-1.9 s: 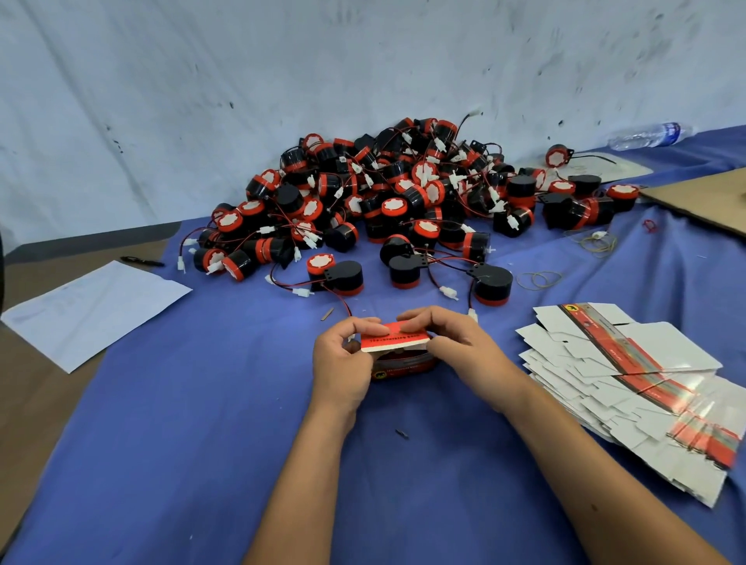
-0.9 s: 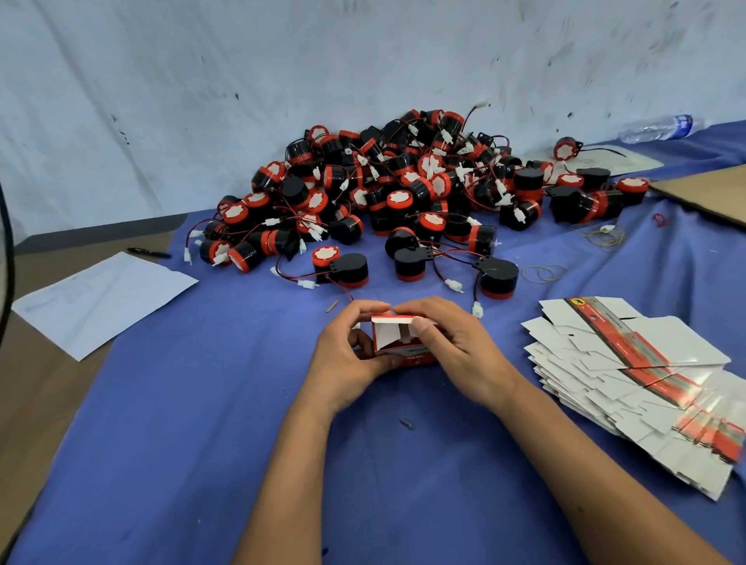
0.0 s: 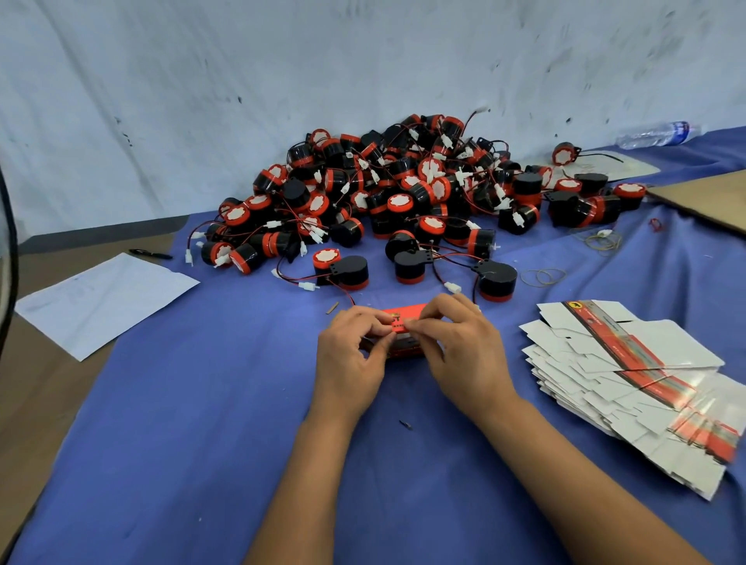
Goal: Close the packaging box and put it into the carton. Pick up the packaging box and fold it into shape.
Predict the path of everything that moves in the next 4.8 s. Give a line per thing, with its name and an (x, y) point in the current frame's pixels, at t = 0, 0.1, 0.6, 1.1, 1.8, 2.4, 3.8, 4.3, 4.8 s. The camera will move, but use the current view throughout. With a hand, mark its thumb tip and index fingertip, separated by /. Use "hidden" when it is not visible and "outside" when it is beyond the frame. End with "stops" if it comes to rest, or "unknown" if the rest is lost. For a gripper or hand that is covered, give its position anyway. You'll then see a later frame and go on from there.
red and white packaging box: (403, 328) (404, 328) (399, 329) outside outside hidden hidden hidden hidden
red and white packaging box: (627, 347) (627, 347) (627, 347) (627, 347) (627, 347) (559, 298) (408, 316) (371, 313) (374, 317)
left hand: (388, 334)/(387, 336) (394, 339)/(386, 339) (400, 344)/(397, 335) outside outside (564, 294)/(543, 271) (410, 336)/(402, 290) (376, 309)/(373, 284) (364, 293)/(369, 288)
right hand: (416, 322)/(411, 323) (417, 326)/(411, 328) (428, 361)/(416, 344) outside outside (560, 326)/(598, 278) (421, 291)/(412, 306) (370, 344)/(384, 288) (362, 358)/(381, 306)

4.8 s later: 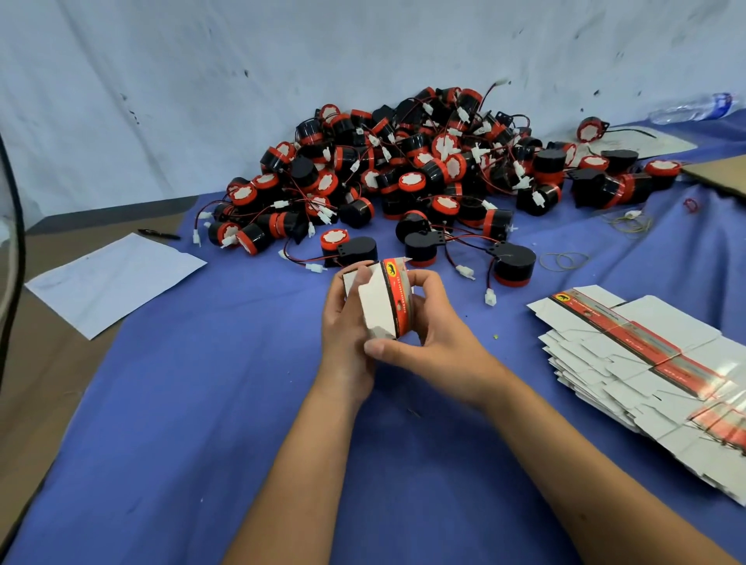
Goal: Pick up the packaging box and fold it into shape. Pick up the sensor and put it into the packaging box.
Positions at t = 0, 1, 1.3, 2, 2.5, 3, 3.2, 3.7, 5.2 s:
red and white packaging box: (382, 299) (391, 309) (408, 296) (397, 312) (366, 308) (367, 309) (388, 329) (384, 334) (396, 305)
black and red round sensor: (513, 264) (513, 264) (513, 264) (482, 279) (424, 330) (419, 337) (381, 279) (395, 299) hidden
left hand: (372, 274)/(378, 269) (354, 267)/(387, 250) (372, 273)/(377, 261) (358, 311)/(368, 302) (332, 317)/(339, 306) (332, 317)/(339, 306) (355, 314)/(363, 306) (373, 307)/(383, 309) (409, 304)/(403, 309)
right hand: (368, 341)/(389, 287) (395, 298)/(383, 288) (412, 325)/(403, 314) (487, 292)/(470, 269) (422, 353)/(486, 347) (393, 354)/(416, 326) (368, 262)/(362, 283) (386, 323)/(398, 279) (422, 303)/(415, 309)

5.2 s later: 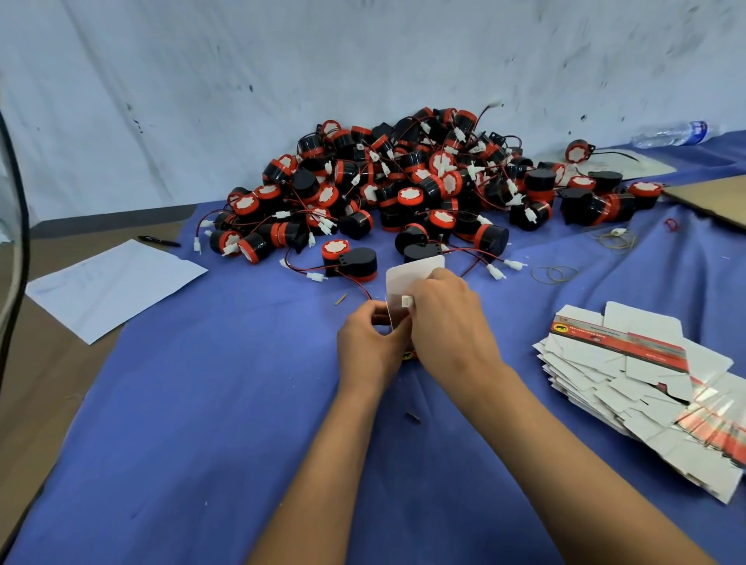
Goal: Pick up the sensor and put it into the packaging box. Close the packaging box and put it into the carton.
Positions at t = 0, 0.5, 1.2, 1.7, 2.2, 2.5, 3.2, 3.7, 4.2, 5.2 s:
red and white packaging box: (401, 312) (397, 304) (401, 309) (408, 314) (424, 329) (423, 332) (411, 330) (407, 330) (406, 329) (409, 323)
left hand: (410, 313)/(404, 317) (387, 325)/(384, 333) (425, 347)/(412, 318) (418, 346)/(412, 317) (410, 350)/(408, 312) (393, 313)/(401, 313) (409, 339)/(403, 324) (411, 352)/(403, 311) (405, 351)/(398, 299) (407, 332)/(394, 333)
right hand: (422, 312)/(416, 318) (392, 307)/(394, 330) (408, 319)/(401, 335) (402, 332)/(410, 348) (466, 283)/(455, 277) (437, 311)/(428, 285) (410, 352)/(409, 321) (413, 340)/(411, 317) (423, 321)/(413, 306) (425, 326)/(426, 326)

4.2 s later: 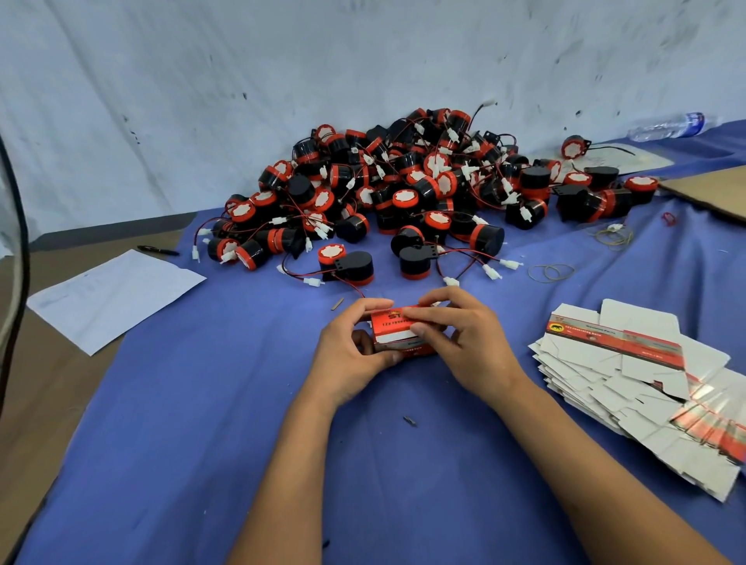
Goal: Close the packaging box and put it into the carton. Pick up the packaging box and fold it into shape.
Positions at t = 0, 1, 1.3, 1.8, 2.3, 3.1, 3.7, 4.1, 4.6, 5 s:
red and white packaging box: (401, 332) (404, 326) (404, 325) (433, 312) hidden hidden hidden hidden hidden hidden
red and white packaging box: (615, 344) (615, 344) (615, 344) (615, 344) (615, 344) (615, 344) (564, 300) (407, 310) (401, 312) (394, 321)
left hand: (401, 355)/(393, 302) (402, 335)/(389, 337) (401, 342)/(384, 342) (448, 315)/(434, 302) unknown
right hand: (417, 324)/(408, 310) (420, 330)/(420, 329) (439, 354)/(419, 338) (462, 335)/(459, 310) unknown

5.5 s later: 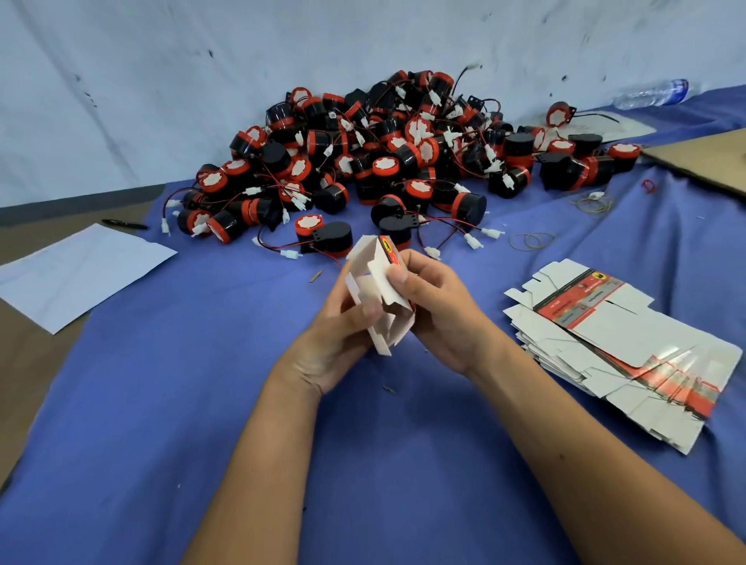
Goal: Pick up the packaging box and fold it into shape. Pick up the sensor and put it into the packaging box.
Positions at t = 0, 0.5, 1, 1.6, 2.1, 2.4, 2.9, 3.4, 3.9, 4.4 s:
red and white packaging box: (379, 291) (347, 276) (353, 280) (343, 282) (371, 283) (384, 284) (367, 283) (376, 281) (336, 292) (338, 294)
black and red round sensor: (395, 228) (395, 228) (395, 228) (395, 228) (395, 228) (395, 228) (395, 228) (396, 229) (396, 229) (391, 254)
left hand: (397, 304)/(391, 262) (355, 272)/(349, 246) (325, 252)/(347, 251) (325, 255)/(326, 254) (328, 250)/(364, 230) (345, 252)/(370, 225) (327, 257)/(353, 237) (337, 253)/(355, 243) (295, 283)/(301, 272) (302, 287)/(307, 270)
right hand: (388, 270)/(385, 282) (359, 301)/(365, 257) (355, 300)/(365, 259) (366, 264)/(352, 259) (374, 272)/(371, 267) (385, 280)/(384, 269) (366, 289)/(354, 267) (375, 312)/(375, 301) (406, 262)/(393, 244) (381, 279)/(402, 241)

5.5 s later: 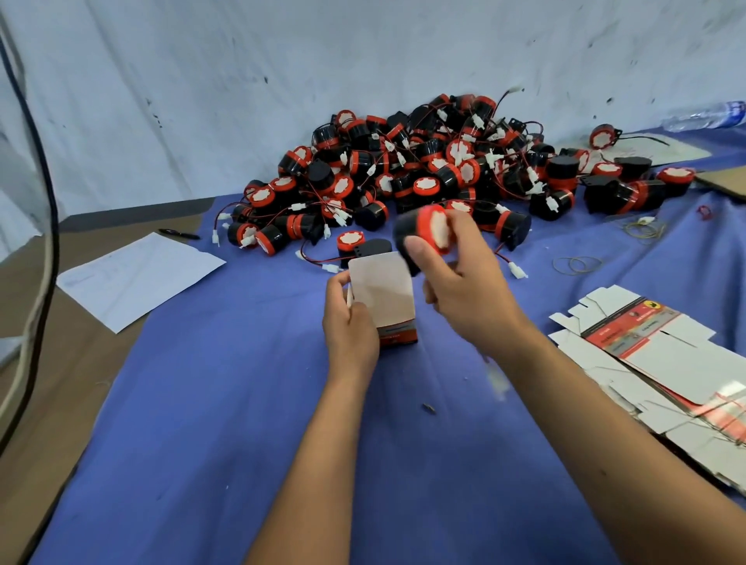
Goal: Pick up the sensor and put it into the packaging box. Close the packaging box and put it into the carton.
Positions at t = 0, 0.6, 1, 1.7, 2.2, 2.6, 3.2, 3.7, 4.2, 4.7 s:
red and white packaging box: (386, 310) (389, 313) (400, 310) (398, 298) (395, 296) (402, 300) (402, 302) (420, 314) (420, 328) (417, 321)
black and red round sensor: (424, 234) (396, 304) (404, 310) hidden hidden hidden hidden (419, 314) hidden hidden
left hand: (354, 310)/(362, 275) (368, 289)/(378, 287) (378, 308)/(385, 290) (403, 299)/(400, 297) (400, 309)/(402, 294) (424, 330)/(405, 289) (419, 335)/(408, 296) (415, 339)/(404, 289) (408, 319)/(406, 300) (416, 339)/(412, 310)
right hand: (408, 237)/(421, 228) (404, 314)/(397, 298) (440, 315)/(432, 294) (422, 291)/(416, 300) (390, 285)/(399, 303) (410, 300)/(395, 306) (399, 315)/(405, 330) (442, 286)/(436, 278) (439, 311)/(425, 308) (416, 336)/(424, 316)

